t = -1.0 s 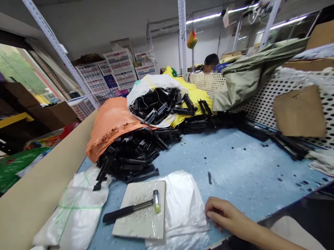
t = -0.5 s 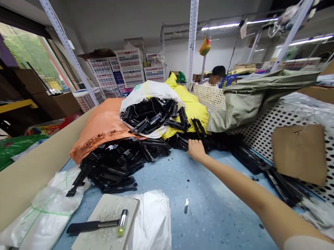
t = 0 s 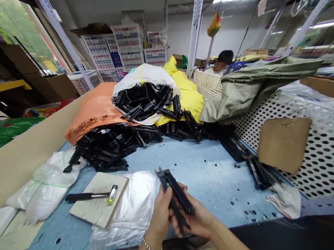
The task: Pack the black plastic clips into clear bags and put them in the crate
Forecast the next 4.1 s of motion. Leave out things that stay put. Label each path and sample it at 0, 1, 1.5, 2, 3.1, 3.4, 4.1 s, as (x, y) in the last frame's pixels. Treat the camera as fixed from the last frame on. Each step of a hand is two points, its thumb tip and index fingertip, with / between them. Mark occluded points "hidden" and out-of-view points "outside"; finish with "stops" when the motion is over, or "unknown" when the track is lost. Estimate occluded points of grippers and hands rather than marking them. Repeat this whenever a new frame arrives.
pair of black plastic clips: hidden (170, 148) (170, 148) (170, 148) (170, 148) (170, 148) (167, 167)
pair of black plastic clips: hidden (175, 162) (177, 169) (175, 194) (160, 208) (170, 199) (191, 201)
pair of black plastic clips: (176, 198) (163, 204) (169, 205) hidden (191, 185) stops
left hand: (167, 189)/(173, 183) (162, 183)/(165, 178) (171, 192)/(166, 180) (180, 189)/(179, 185) (158, 198)/(154, 189) (168, 190)/(166, 178) (162, 170)/(166, 164)
right hand: (185, 188)/(172, 215) (173, 231)/(179, 221) (183, 169)/(180, 175) (181, 169)/(182, 178) (210, 183)/(213, 187) (257, 210)/(260, 214) (179, 165)/(171, 173)

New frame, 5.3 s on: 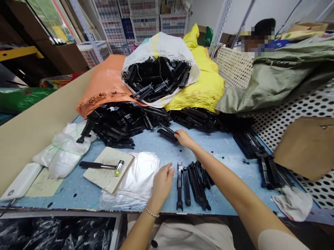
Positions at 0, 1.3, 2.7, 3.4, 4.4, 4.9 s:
pair of black plastic clips: hidden hidden hidden (159, 181) (173, 179) (169, 177)
pair of black plastic clips: hidden hidden (164, 179) (169, 187) stops
pair of black plastic clips: (168, 135) (165, 183) hidden (180, 176) stops
left hand: (175, 169)/(173, 164) (162, 173)/(157, 164) (170, 181)/(162, 156) (161, 174)/(161, 173) (175, 170)/(173, 158) (172, 172)/(162, 156)
right hand: (174, 135)/(171, 137) (177, 143)/(175, 144) (172, 164)/(172, 161) (178, 161)/(178, 164) (178, 160)/(178, 158) (175, 190)/(175, 196)

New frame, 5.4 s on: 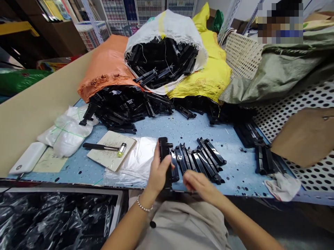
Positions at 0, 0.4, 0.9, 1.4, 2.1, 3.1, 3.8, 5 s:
pair of black plastic clips: (165, 163) (166, 163) (177, 162) (145, 143) (149, 163) hidden hidden hidden
pair of black plastic clips: (177, 162) (177, 162) (177, 162) (177, 162) (177, 162) (168, 156) (157, 149) (145, 169)
clear plastic bag: hidden hidden (146, 157) (140, 163) (138, 156) hidden hidden hidden
clear plastic bag: hidden hidden hidden hidden hidden (141, 159) (143, 158) (129, 152)
left hand: (169, 157)/(158, 145) (166, 153)/(165, 151) (154, 153)/(152, 155) (142, 152)/(139, 156) (134, 158)/(140, 146) unknown
right hand: (186, 173)/(185, 185) (204, 159)/(207, 151) (178, 175)/(175, 170) (150, 152)/(149, 152) (159, 160)/(152, 170) (175, 160)/(176, 153) (160, 156)/(159, 155) (153, 172)/(147, 172)

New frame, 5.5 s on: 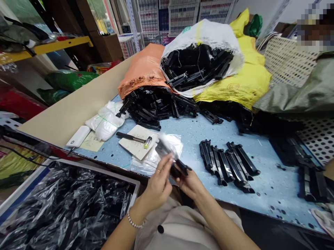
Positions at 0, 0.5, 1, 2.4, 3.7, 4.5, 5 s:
pair of black plastic clips: (208, 156) (208, 155) (197, 157) (171, 138) (185, 138) (182, 165) (143, 180)
clear plastic bag: hidden (164, 154) (164, 154) (163, 158) (166, 153) (168, 149) (139, 177)
right hand: (175, 166)/(174, 166) (206, 154)/(196, 145) (206, 153)/(199, 150) (173, 147)/(170, 147) (186, 150)/(184, 151) (187, 172)/(183, 173) (188, 178)/(182, 171)

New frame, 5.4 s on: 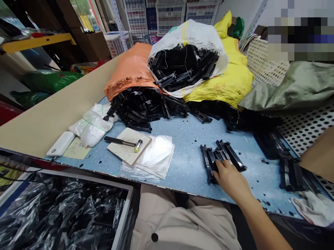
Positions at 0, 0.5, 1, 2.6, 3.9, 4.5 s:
pair of black plastic clips: (210, 164) (195, 156) (163, 142) hidden hidden hidden
pair of black plastic clips: (222, 156) (222, 156) (222, 156) (226, 169) (191, 164) (176, 161)
right hand: (215, 171)/(216, 164) (199, 163)/(196, 158) (165, 150)/(165, 150) (223, 163)/(209, 157) (195, 172)/(190, 175) (180, 170)/(176, 170)

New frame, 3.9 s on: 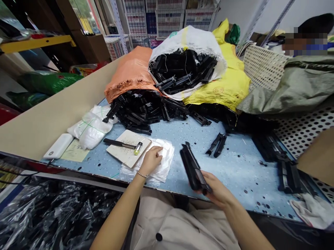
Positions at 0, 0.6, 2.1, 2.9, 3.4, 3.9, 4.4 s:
pair of black plastic clips: (194, 167) (178, 165) hidden hidden hidden hidden hidden
pair of black plastic clips: (217, 144) (217, 144) (220, 152) (176, 149) (175, 146) (172, 155) (149, 162)
left hand: (160, 157)/(165, 149) (150, 160)/(156, 146) (130, 219)/(127, 224) (163, 153)/(157, 155) (159, 153)/(155, 154) (148, 153)/(154, 146) (169, 193)/(175, 174)
right hand: (195, 175)/(191, 178) (181, 173)/(177, 173) (223, 158)/(222, 156) (176, 157)/(172, 156) (175, 154)/(173, 153) (174, 163)/(171, 163) (164, 175)/(165, 172)

